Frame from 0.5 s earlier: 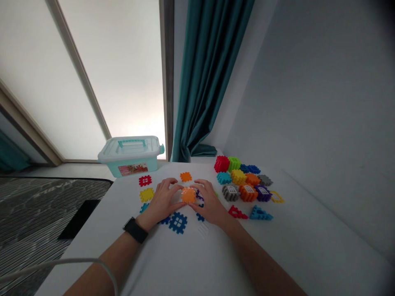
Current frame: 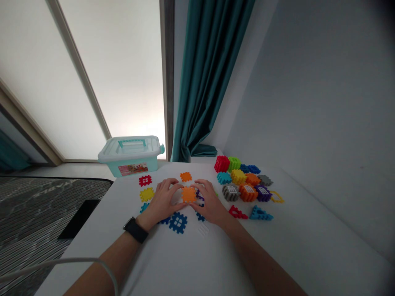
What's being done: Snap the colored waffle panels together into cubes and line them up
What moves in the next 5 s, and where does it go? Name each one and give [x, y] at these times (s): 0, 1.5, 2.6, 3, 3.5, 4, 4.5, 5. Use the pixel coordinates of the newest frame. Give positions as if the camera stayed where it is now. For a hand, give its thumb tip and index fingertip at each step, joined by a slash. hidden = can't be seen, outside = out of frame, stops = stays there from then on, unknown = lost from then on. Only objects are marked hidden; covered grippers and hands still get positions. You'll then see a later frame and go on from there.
orange solid waffle panel: [189, 195] [188, 195] [187, 197] [189, 194] [189, 193] [193, 189] [211, 186] [247, 183]
left hand: [184, 204]/[184, 189] [179, 196]/[181, 192] [178, 193]/[180, 193] [184, 203]/[183, 189] [184, 201]/[183, 188] [189, 198]/[187, 184] [207, 195]/[205, 181] [241, 193]/[238, 180]
right hand: [191, 203]/[190, 188] [192, 205]/[190, 189] [192, 204]/[189, 188] [191, 202]/[190, 187] [192, 200]/[188, 189] [196, 198]/[192, 187] [212, 195]/[213, 183] [249, 193]/[248, 183]

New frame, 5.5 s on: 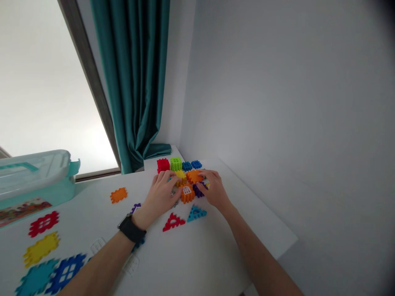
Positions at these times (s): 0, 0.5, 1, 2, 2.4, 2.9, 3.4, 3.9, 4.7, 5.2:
purple waffle panel with white window: [136, 208] [136, 208] [136, 208] [136, 208] [136, 208] [136, 208] [136, 208] [136, 208] [119, 224] [117, 223]
left hand: [180, 188]/[181, 184] [175, 185]/[176, 183] [175, 185]/[176, 183] [175, 187]/[177, 185] [173, 190]/[175, 189] [150, 200]/[153, 197] [107, 230]/[113, 225] [99, 240]/[104, 235] [109, 240]/[110, 222] [107, 238]/[105, 227]
right hand: [198, 183]/[197, 176] [196, 178]/[195, 173] [196, 178]/[195, 174] [196, 179]/[195, 174] [196, 182]/[193, 178] [182, 189]/[178, 186] [146, 208]/[143, 206] [138, 215]/[135, 213] [120, 228]/[112, 229] [120, 232]/[118, 216]

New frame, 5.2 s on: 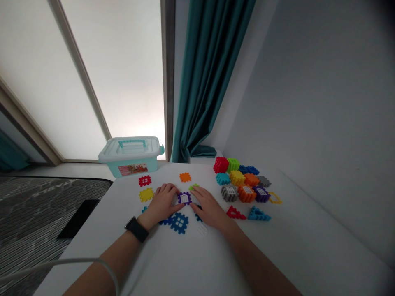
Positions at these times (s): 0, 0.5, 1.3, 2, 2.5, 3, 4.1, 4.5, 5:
left hand: [182, 205]/[180, 197] [182, 208]/[179, 199] [185, 207]/[183, 196] [181, 202]/[182, 189] [180, 200]/[180, 186] [180, 201]/[181, 188] [178, 191]/[178, 197] [178, 190]/[178, 197] [179, 201]/[180, 191]

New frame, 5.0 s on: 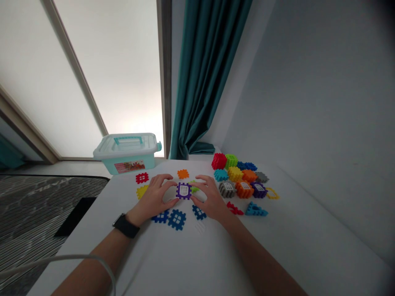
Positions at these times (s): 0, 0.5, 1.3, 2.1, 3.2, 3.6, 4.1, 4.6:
purple waffle panel with white window: [184, 191] [184, 189] [187, 192] [188, 190] [226, 194] [246, 194] [265, 185] [261, 185]
left hand: [176, 198]/[177, 187] [178, 197]/[179, 188] [181, 200]/[182, 186] [183, 199]/[182, 186] [221, 203]/[220, 189] [238, 203]/[238, 187] [245, 195]/[249, 184] [243, 194]/[249, 185]
right hand: [193, 197]/[189, 186] [193, 194]/[189, 188] [193, 189]/[193, 192] [189, 199]/[188, 186] [228, 203]/[230, 193] [249, 202]/[250, 192] [269, 193]/[266, 187] [264, 191]/[260, 186]

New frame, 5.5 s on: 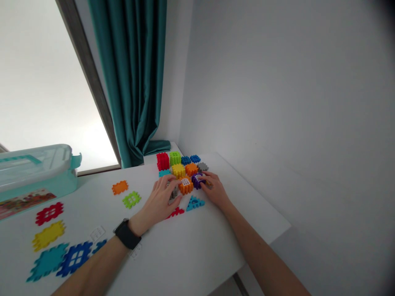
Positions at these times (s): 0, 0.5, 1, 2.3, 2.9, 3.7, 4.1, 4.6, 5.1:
turquoise solid waffle panel: [49, 261] [49, 261] [49, 261] [49, 261] [49, 261] [47, 252] [49, 251] [64, 255] [67, 250]
left hand: [179, 196]/[183, 185] [177, 199]/[181, 196] [154, 209]/[156, 209] [68, 247]/[77, 228] [63, 253]/[60, 236] [54, 261]/[54, 243] [60, 257]/[60, 237] [75, 262]/[77, 238] [74, 260]/[75, 233]
right hand: [202, 183]/[198, 179] [198, 195]/[191, 191] [174, 217]/[164, 213] [118, 234]/[108, 228] [120, 220]/[113, 214] [119, 221]/[113, 215] [113, 227]/[106, 216] [95, 249]/[83, 238] [98, 244]/[86, 241]

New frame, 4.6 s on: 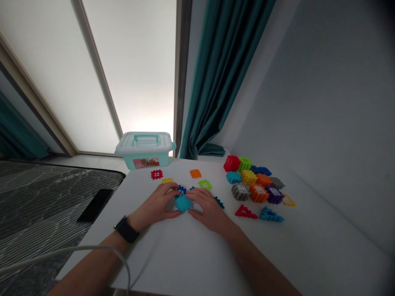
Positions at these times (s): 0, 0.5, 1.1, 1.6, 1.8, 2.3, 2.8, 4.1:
turquoise solid waffle panel: [183, 203] [185, 201] [186, 195] [187, 197] [188, 200] [189, 204] [188, 198] [188, 196]
left hand: [179, 212]/[182, 197] [180, 210]/[183, 193] [177, 202]/[180, 192] [179, 202]/[180, 196] [179, 201]/[182, 199] [184, 212]/[187, 194] [184, 207]/[184, 193] [183, 205]/[182, 191]
right hand: [190, 210]/[184, 198] [192, 208]/[186, 201] [192, 205]/[188, 198] [197, 203]/[191, 200] [197, 202]/[193, 200] [195, 197]/[195, 203] [195, 202]/[193, 192] [196, 205]/[197, 187]

